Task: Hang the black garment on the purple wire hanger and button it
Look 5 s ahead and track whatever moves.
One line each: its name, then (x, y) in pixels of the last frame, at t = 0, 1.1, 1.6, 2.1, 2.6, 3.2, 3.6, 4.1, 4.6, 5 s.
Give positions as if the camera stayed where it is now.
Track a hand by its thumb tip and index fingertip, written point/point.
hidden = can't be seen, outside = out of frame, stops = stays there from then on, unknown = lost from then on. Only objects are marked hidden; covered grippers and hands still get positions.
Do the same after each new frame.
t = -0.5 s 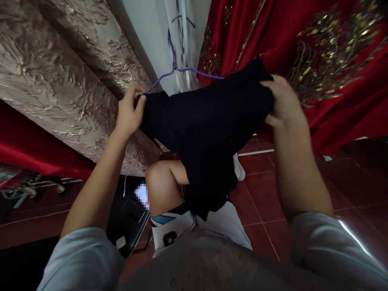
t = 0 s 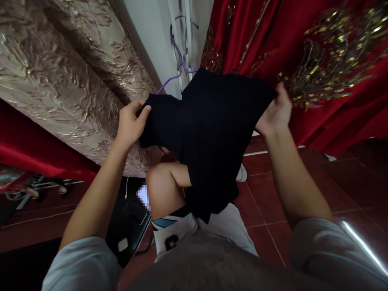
black garment: (209, 133) (187, 197) (194, 128) (200, 142) (196, 136) (196, 138) (197, 137) (197, 138) (201, 135) (203, 143)
purple wire hanger: (182, 71) (166, 149) (205, 52) (196, 71) stops
left hand: (152, 106)/(151, 108) (189, 139)/(185, 144) (151, 125)/(168, 124) (180, 152)/(182, 147) (195, 171)/(195, 165) (198, 171)/(196, 179) (199, 171)/(204, 174) (198, 170)/(202, 174) (199, 162)/(199, 169) (207, 102)/(206, 108)
right hand: (278, 79)/(242, 106) (190, 146)/(188, 118) (225, 103)/(243, 73) (207, 136)/(217, 121) (201, 162)/(208, 173) (199, 170)/(202, 173) (202, 169)/(204, 172) (203, 166)/(203, 174) (209, 81)/(201, 100) (208, 102)/(206, 115)

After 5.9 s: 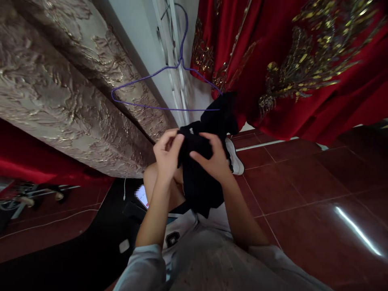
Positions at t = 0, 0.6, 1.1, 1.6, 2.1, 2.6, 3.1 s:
black garment: (200, 166) (195, 157) (189, 153) (194, 157) (200, 143) (207, 135) (208, 131)
purple wire hanger: (181, 67) (181, 67) (185, 65) (187, 62) (182, 62) stops
left hand: (180, 136)/(181, 137) (166, 156)/(164, 156) (135, 119)/(135, 116) (148, 103)/(155, 94) (157, 99)/(158, 93) (148, 87)/(148, 89) (151, 94)/(152, 98)
right hand: (193, 153)/(200, 138) (191, 106)/(193, 108) (210, 109)/(224, 117) (206, 114)/(211, 123) (246, 101)/(258, 72) unknown

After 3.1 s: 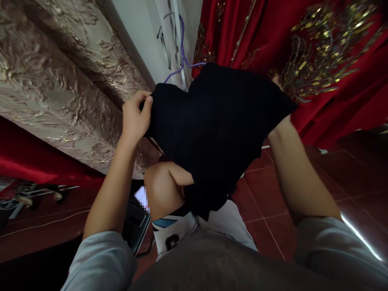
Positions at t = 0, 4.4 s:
black garment: (209, 133) (189, 155)
purple wire hanger: (185, 65) (168, 73)
left hand: (154, 97)/(155, 100) (239, 239)/(241, 228)
right hand: (291, 62)/(261, 81) (193, 162)/(201, 170)

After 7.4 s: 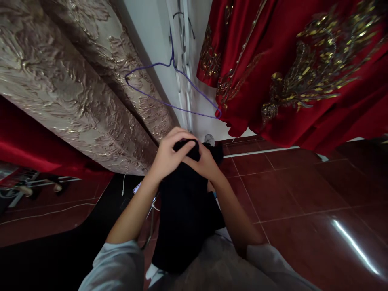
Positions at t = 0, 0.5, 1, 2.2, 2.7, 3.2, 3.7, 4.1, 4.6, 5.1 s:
black garment: (188, 202) (186, 179) (185, 183) (193, 157) (194, 148) (191, 187) (186, 161) (189, 155) (194, 156) (191, 151)
purple wire hanger: (173, 65) (173, 65) (173, 65) (177, 68) (174, 61) (155, 114) (188, 85) (187, 48) (191, 69) (191, 69)
left hand: (192, 141)/(192, 140) (178, 156)/(174, 154) (157, 151)/(153, 153) (152, 87)/(150, 94) (150, 83)/(148, 92) (165, 112)/(159, 115) unknown
right hand: (184, 154)/(186, 142) (189, 102)/(183, 101) (200, 118)/(205, 123) unknown

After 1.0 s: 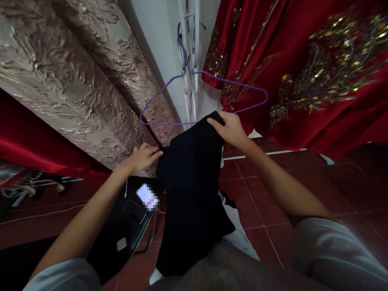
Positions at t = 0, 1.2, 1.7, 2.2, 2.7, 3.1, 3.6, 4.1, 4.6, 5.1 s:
black garment: (191, 186) (199, 159) (202, 150) (199, 190) (192, 163) (196, 157) (200, 158) (197, 153) (201, 155) (199, 152)
purple wire hanger: (187, 72) (187, 69) (187, 61) (166, 115) (197, 86) (199, 48) (202, 70) stops
left hand: (161, 153)/(158, 154) (160, 88)/(157, 95) (159, 84)/(156, 92) (173, 113)/(167, 117) unknown

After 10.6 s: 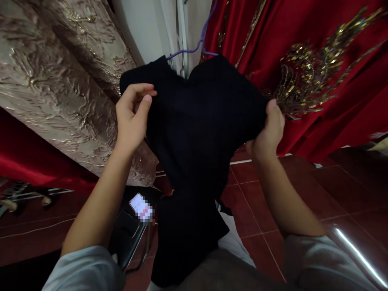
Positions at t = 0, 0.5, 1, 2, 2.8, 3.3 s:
black garment: (194, 154) (183, 197) (181, 192) (187, 171) (191, 162) (193, 163)
purple wire hanger: (200, 49) (134, 126) (133, 129) (178, 87) stops
left hand: (154, 93)/(154, 85) (136, 122)/(138, 119) (135, 129)/(132, 123) (183, 150)/(175, 145) (177, 158)/(177, 160) (171, 163)/(170, 178)
right hand: (274, 101)/(254, 111) (199, 180)/(186, 168) (208, 132)/(206, 142) (251, 107)/(238, 113) (191, 171)/(195, 177) (195, 182)/(204, 196)

